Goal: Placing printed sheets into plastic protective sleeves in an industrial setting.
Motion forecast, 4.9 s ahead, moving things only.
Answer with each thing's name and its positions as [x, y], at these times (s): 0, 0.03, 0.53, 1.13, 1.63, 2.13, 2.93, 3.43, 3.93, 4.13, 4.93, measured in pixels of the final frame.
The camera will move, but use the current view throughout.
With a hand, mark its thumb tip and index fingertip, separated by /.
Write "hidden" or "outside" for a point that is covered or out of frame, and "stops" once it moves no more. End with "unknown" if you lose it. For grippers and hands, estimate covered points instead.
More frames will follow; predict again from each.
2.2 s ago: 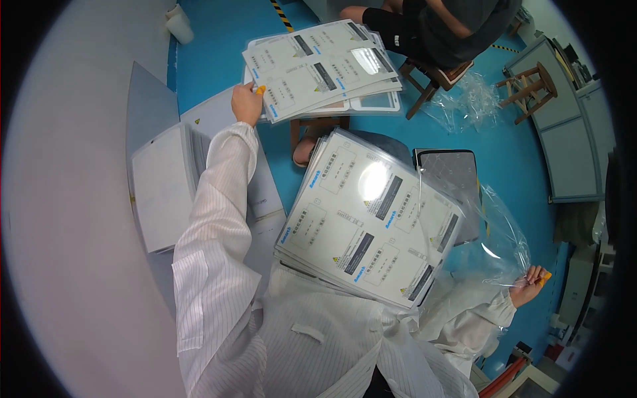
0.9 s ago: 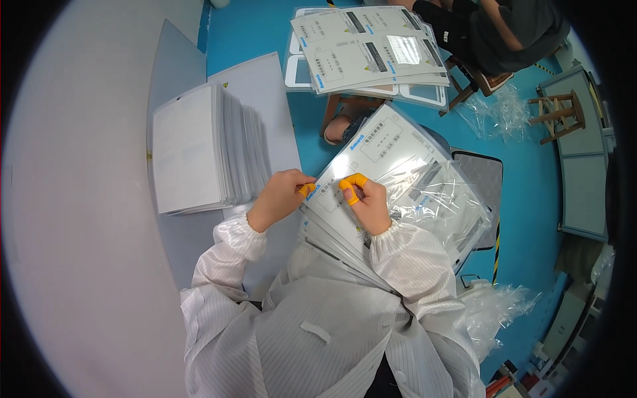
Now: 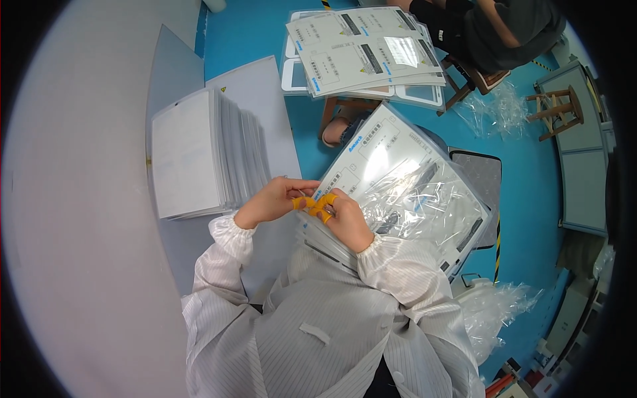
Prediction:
printed label sheet: [396, 189] [397, 189] [395, 190] [386, 62] [369, 49] [370, 47] [370, 47] [370, 47] [370, 47] [370, 47] hidden
printed label sheet: hidden hidden hidden [398, 204] [398, 204] [389, 196] [398, 191] [399, 190] [396, 192] [392, 192] [379, 55]
bunch of clear plastic film: [418, 204] [418, 204] [441, 204] [528, 219] [505, 239] [460, 202] [425, 200] [424, 198] [438, 201] [447, 205] [526, 218]
left hand: [306, 199]/[320, 187] [304, 201]/[319, 186] [321, 183]/[338, 162] [291, 64]/[297, 59] [295, 62]/[287, 52] [315, 185]/[315, 183] [314, 185]/[319, 185] [310, 193]/[320, 187] [298, 205]/[317, 187] [297, 204]/[317, 190] [293, 55]/[296, 48]
right hand: [320, 214]/[328, 203] [322, 214]/[329, 203] [427, 182]/[421, 175] [549, 284]/[545, 288] [560, 286]/[554, 289] [374, 214]/[381, 200] [321, 205]/[337, 197] [324, 211]/[329, 203] [375, 184]/[373, 175] [423, 179]/[414, 171] [563, 285]/[563, 276]

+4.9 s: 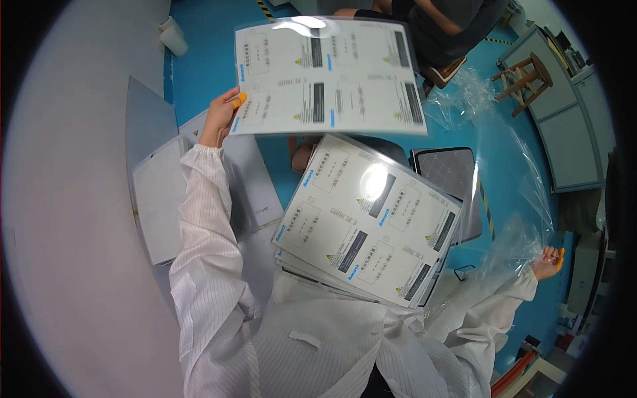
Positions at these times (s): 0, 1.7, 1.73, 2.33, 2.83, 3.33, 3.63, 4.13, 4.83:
printed label sheet: [368, 219] [371, 206] [371, 206] [369, 205] [359, 202] [361, 170] [314, 62] [311, 69] [309, 74]
bunch of clear plastic film: [508, 199] [383, 205] [382, 205] [385, 205] [424, 203] [502, 268] [496, 310] [468, 323] [467, 323]
left hand: [245, 95]/[248, 88] [280, 220]/[293, 203] [281, 221]/[294, 203] [277, 222]/[293, 203] [282, 211]/[296, 197] [268, 140]/[275, 133] [238, 113]/[240, 103] [248, 95]/[247, 88] [232, 98]/[224, 92]
right hand: [562, 253]/[560, 246] [290, 248]/[300, 236] [290, 246]/[301, 235] [301, 238]/[301, 230] [401, 188]/[392, 194] [559, 277]/[550, 282] [524, 317]/[537, 316] [478, 327]/[486, 325] [421, 323]/[435, 313]

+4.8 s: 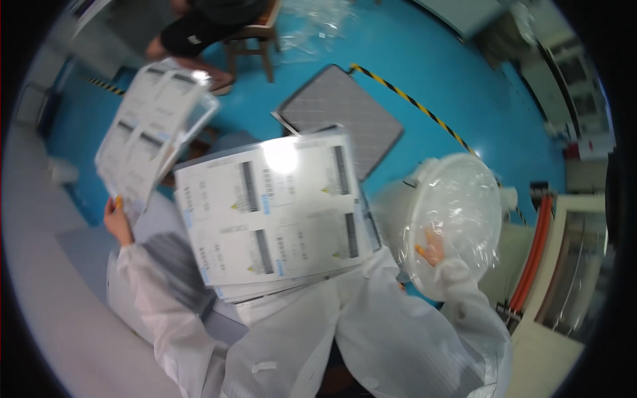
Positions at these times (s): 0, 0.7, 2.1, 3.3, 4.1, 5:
printed label sheet: [271, 209] [271, 209] [245, 212] [238, 217] [129, 132] [127, 152]
bunch of clear plastic film: [458, 221] [470, 221] [372, 276] stops
bunch of clear plastic film: hidden hidden hidden [238, 200] [420, 96] [287, 208]
left hand: [118, 198]/[111, 198] [179, 245]/[177, 234] [206, 265]/[206, 258] [196, 267]/[197, 248] [122, 195]/[121, 187] [209, 264]/[208, 257]
right hand: [416, 248]/[423, 229] [437, 263]/[435, 250] [222, 256]/[223, 245] [260, 173]/[248, 177] [493, 143]/[491, 142] [230, 264]/[228, 252]

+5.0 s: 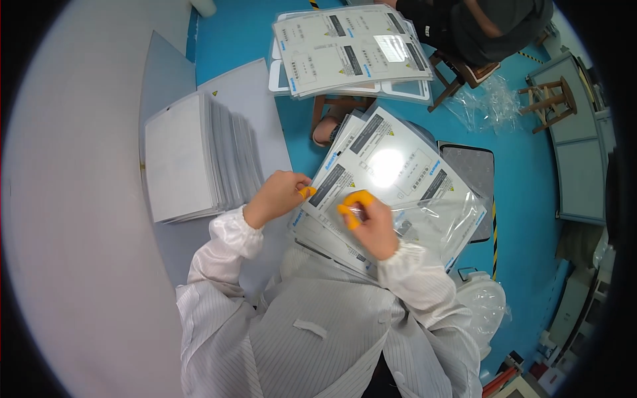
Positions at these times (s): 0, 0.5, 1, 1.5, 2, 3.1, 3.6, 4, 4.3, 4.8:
printed label sheet: [392, 191] [409, 196] [411, 194] [410, 193] [410, 195] [382, 149] [353, 43] [355, 51] stops
bunch of clear plastic film: [438, 221] [430, 222] [437, 220] [431, 221] [432, 223] [478, 217] [500, 258] [491, 233] [458, 206] [433, 207]
left hand: [308, 194]/[311, 187] [318, 201]/[327, 193] [323, 195]/[333, 189] [324, 201]/[335, 191] [322, 198]/[335, 189] [292, 126]/[300, 121] [278, 57]/[281, 52] [277, 87]/[279, 78] [296, 215]/[298, 199] [305, 206]/[310, 196]
right hand: [345, 214]/[351, 204] [322, 226]/[339, 209] [325, 227]/[341, 205] [327, 224]/[341, 208] [335, 220]/[339, 210] [530, 232]/[526, 238] [543, 301]/[536, 303] [547, 275]/[541, 257] [369, 228]/[363, 220] [329, 227]/[338, 213]

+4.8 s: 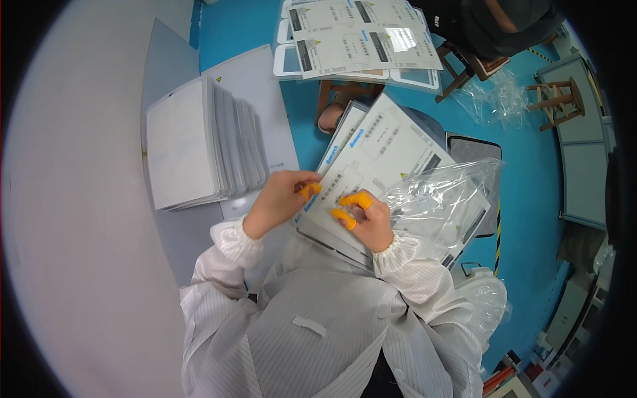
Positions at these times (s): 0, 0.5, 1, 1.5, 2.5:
bunch of clear plastic film: [443, 199] [431, 199] [428, 198] [437, 201] [453, 197]
left hand: [311, 193]/[316, 183] [315, 183]/[323, 173] [315, 183]/[325, 171] [320, 183]/[327, 173] [306, 190]/[322, 170]
right hand: [335, 216]/[345, 201] [318, 216]/[331, 202] [316, 220]/[327, 204] [334, 207]/[343, 199] [412, 177]/[401, 172]

